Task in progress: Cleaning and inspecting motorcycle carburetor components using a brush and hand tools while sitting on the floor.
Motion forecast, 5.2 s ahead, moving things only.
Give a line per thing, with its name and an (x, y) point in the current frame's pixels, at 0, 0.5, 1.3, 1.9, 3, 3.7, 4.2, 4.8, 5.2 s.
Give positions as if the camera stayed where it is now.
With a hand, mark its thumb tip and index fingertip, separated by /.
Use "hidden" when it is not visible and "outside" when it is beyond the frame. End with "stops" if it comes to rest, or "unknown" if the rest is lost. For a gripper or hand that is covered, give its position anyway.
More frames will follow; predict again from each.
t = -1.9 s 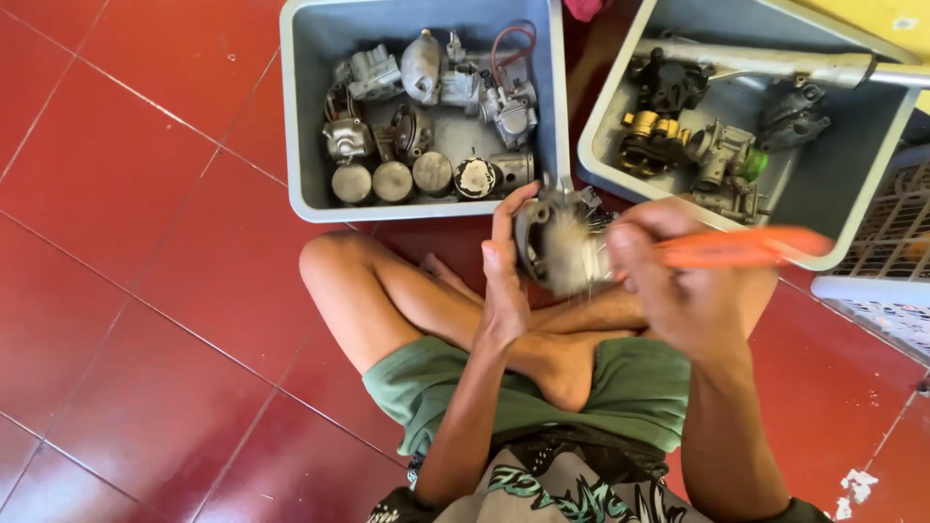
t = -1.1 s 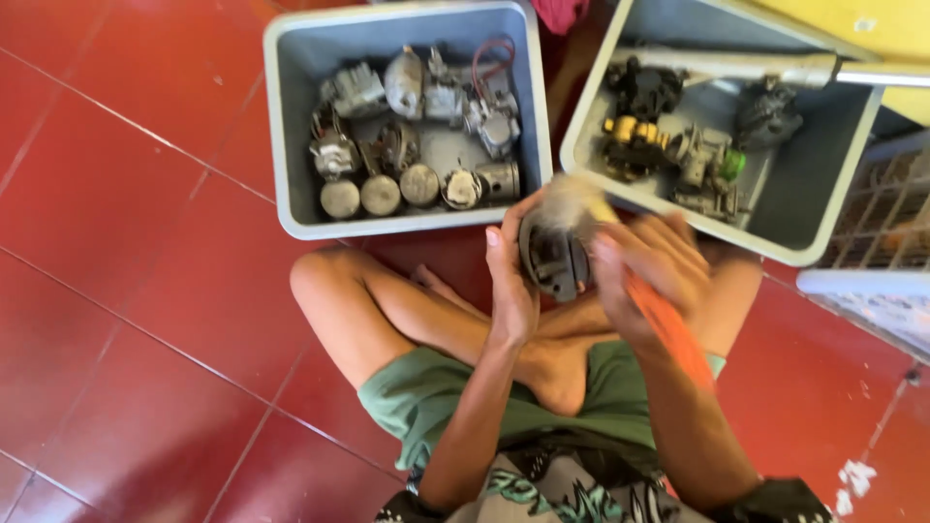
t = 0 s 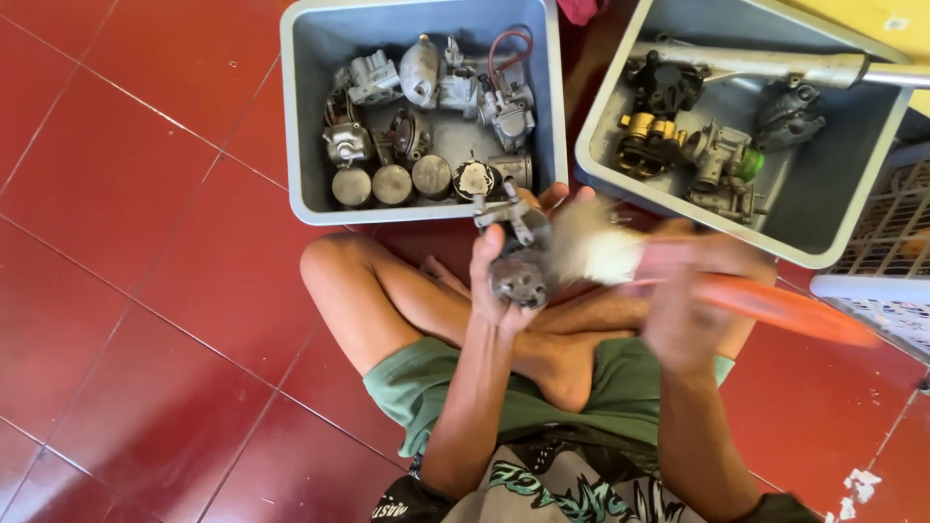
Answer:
orange-handled paintbrush: (697, 282) (730, 254) (637, 322) (692, 319) (704, 209) (546, 184) stops
grey metal brake caliper: (516, 250) (556, 242) (520, 247) (529, 279) (488, 301) (477, 273) (520, 268) (555, 311) (555, 307)
left hand: (496, 234)/(525, 201) (539, 216)/(554, 181) (477, 211)/(530, 191) (531, 315)/(548, 247) (475, 318)/(516, 232) (491, 267)/(489, 247) (549, 275)/(538, 235) (567, 321)/(570, 287) (572, 311)/(567, 289)
right hand: (675, 266)/(709, 258) (713, 223)/(716, 224) (605, 281)/(603, 315) (656, 267)/(691, 320) (690, 163)/(682, 187) (565, 180)/(580, 171) (524, 271)/(535, 247) (504, 353)/(552, 331) (506, 356)/(542, 340)

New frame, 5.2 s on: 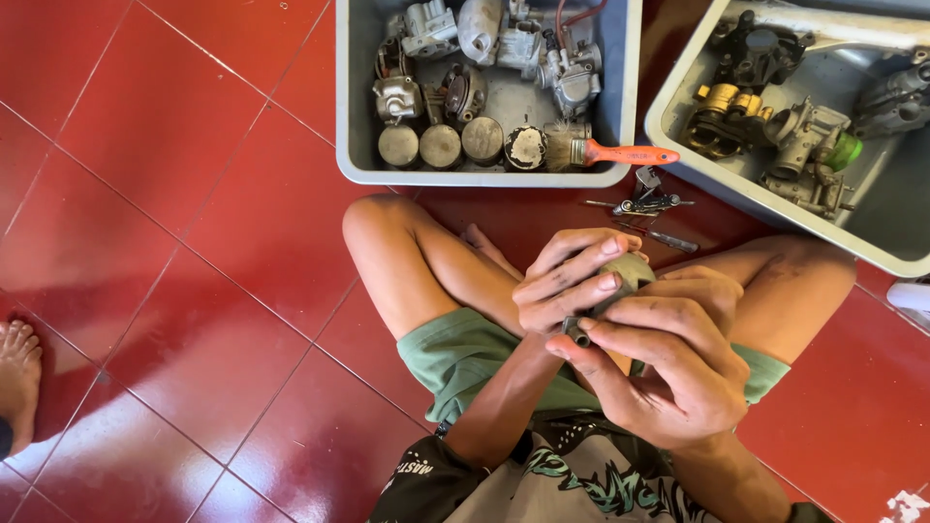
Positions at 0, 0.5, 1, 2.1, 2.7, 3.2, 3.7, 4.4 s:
grey metal brake caliper: (607, 296) (581, 282) (591, 239) (587, 260) (595, 252) (598, 254) (588, 251) (580, 266)
left hand: (625, 301)/(624, 278) (604, 315)/(593, 246) (608, 270)/(612, 222) (587, 240)/(588, 230) (596, 228)/(596, 228) (593, 226)/(596, 229) (586, 225)/(589, 225) (557, 246)/(576, 234)
right hand: (547, 342)/(589, 331) (602, 275)/(616, 249) (636, 212)/(642, 223) (637, 228)/(641, 266) (675, 216)/(659, 248) (650, 230)/(646, 234) (656, 217)/(644, 240) (668, 259)/(684, 242)

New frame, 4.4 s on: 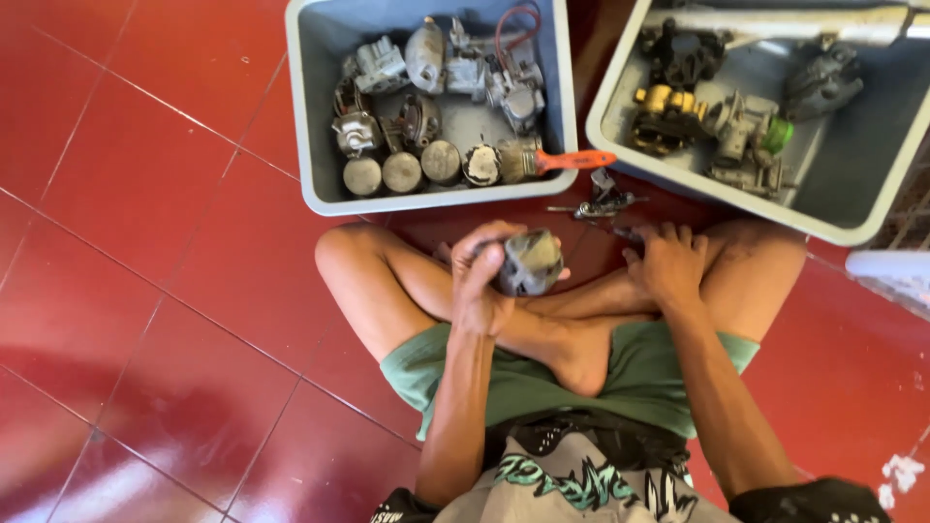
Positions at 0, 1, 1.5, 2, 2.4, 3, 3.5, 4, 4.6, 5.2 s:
grey metal brake caliper: (526, 261) (512, 269) (524, 268) (521, 262) (489, 276) (501, 262) (508, 258) (513, 263) (518, 260) (509, 254)
small screwdriver with clear handle and red shaft: (628, 234) (594, 241) (640, 218) (730, 194) (614, 233) (554, 231) stops
folding hex key multi-tool: (603, 202) (603, 202) (603, 202) (603, 202) (603, 202) (595, 207) (592, 234) (591, 244) (591, 224) (633, 225)
left hand: (502, 245)/(520, 233) (519, 270)/(509, 250) (537, 272)/(527, 252) (535, 257)/(523, 251) (481, 257)/(480, 262) (505, 243)/(506, 237) (530, 252)/(514, 242) (535, 257)/(520, 249) (533, 246)/(518, 243) (525, 239)/(512, 233)
right hand: (629, 253)/(642, 236) (650, 275)/(635, 245) (674, 271)/(719, 227) (748, 237)/(739, 221) (607, 254)/(618, 244) (598, 241)/(598, 209) (600, 270)/(604, 266) (597, 277)/(606, 278) (620, 243)/(597, 234) (638, 241)/(649, 226)

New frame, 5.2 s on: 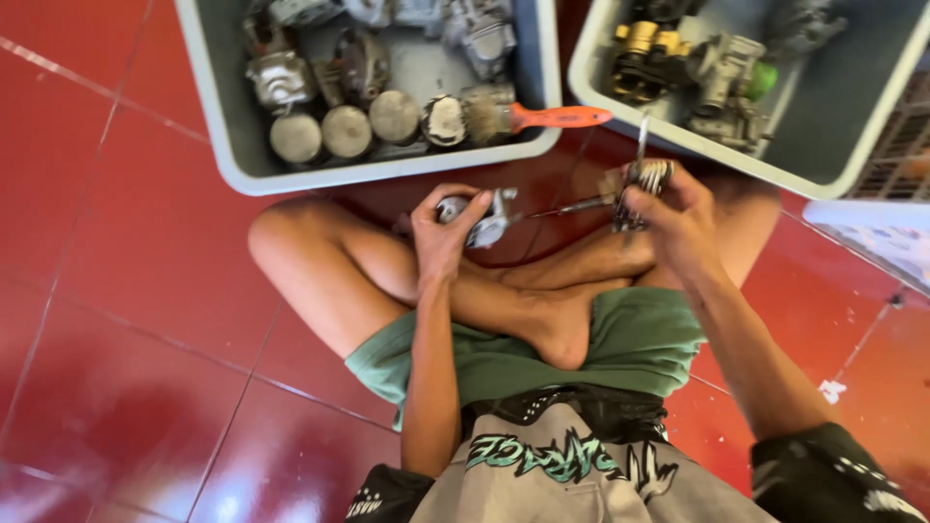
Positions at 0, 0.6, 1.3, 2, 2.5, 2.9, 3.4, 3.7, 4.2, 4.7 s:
grey metal brake caliper: (478, 218) (483, 274) (495, 285) (496, 276) (490, 238) stops
folding hex key multi-tool: (641, 195) (578, 228) (547, 230) (547, 238) (608, 221) (608, 219) (596, 217) (602, 222) (584, 231) (586, 215)
left hand: (495, 200)/(480, 194) (489, 238)/(512, 193) (504, 259)/(512, 230) (508, 245)/(516, 207) (485, 204)/(482, 225) stops
right hand: (621, 198)/(632, 181) (596, 212)/(578, 208) (562, 227)/(538, 205) (558, 232)/(547, 206) (585, 218)/(627, 200) (596, 214)/(630, 203) (584, 210)/(619, 199) (589, 208)/(622, 200) (610, 240)/(599, 210) (610, 221)/(632, 149)

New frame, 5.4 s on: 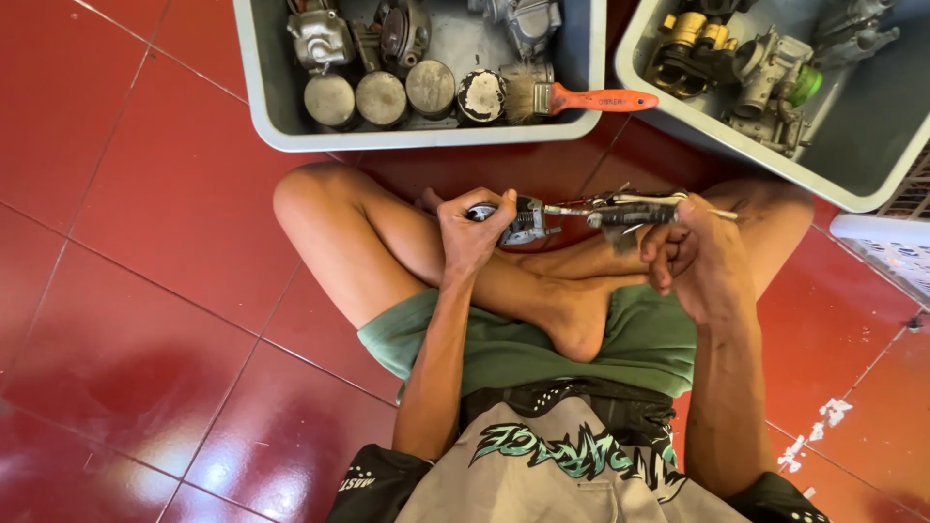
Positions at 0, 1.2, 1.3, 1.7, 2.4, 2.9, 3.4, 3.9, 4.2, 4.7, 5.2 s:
folding hex key multi-tool: (636, 214) (636, 243) (638, 241) (629, 256) (631, 234) (641, 209) (625, 236) (623, 257) (624, 255) (631, 258) (637, 208)
left hand: (514, 194)/(510, 220) (516, 201)/(517, 213) (518, 198)/(519, 214) (522, 205)/(518, 223) (543, 215)/(521, 225) (543, 207)/(521, 224) (545, 208)/(523, 218) (542, 220)/(524, 225) (542, 220)/(523, 225) (542, 227)/(521, 232) (535, 206)/(519, 219)
right hand: (694, 200)/(677, 207) (655, 266)/(644, 224) (662, 293)/(637, 218) (666, 268)/(645, 237) (621, 267)/(628, 206) (634, 221)/(611, 224) (626, 256)/(611, 184) (607, 237)/(592, 232) (608, 234)/(595, 229) (603, 248)/(597, 250) (610, 213)/(596, 204)

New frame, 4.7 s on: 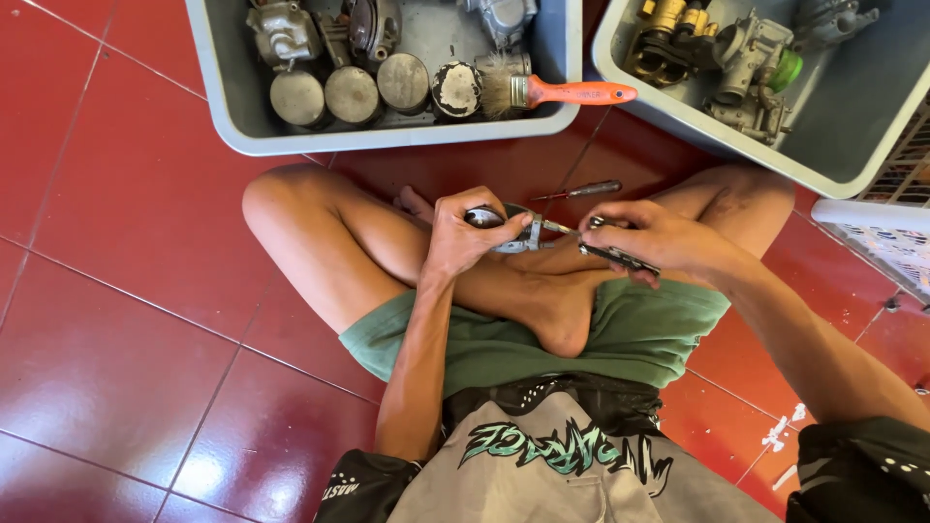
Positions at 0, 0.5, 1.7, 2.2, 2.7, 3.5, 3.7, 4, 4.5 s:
grey metal brake caliper: (506, 228) (500, 218) (501, 218) (500, 212) (502, 220) (498, 207) (498, 209) (497, 216) (501, 219)
folding hex key multi-tool: (618, 250) (623, 200) (611, 205) (613, 191) (610, 231) (613, 188) (618, 188) (618, 221) (608, 231)
left hand: (526, 221)/(506, 227) (519, 199)/(503, 214) (519, 208)/(501, 217) (518, 195)/(501, 209) (522, 201)/(504, 214) (512, 186)/(496, 206) (514, 186)/(496, 206) (518, 197)/(499, 211) (520, 204)/(501, 217)
right hand: (589, 241)/(583, 242) (595, 205)/(581, 197) (582, 218)/(582, 195) (572, 214)/(573, 172) (581, 219)/(572, 226) (590, 189)/(557, 174) (587, 207)/(552, 175) (590, 210)/(585, 200) (577, 221)/(569, 216)

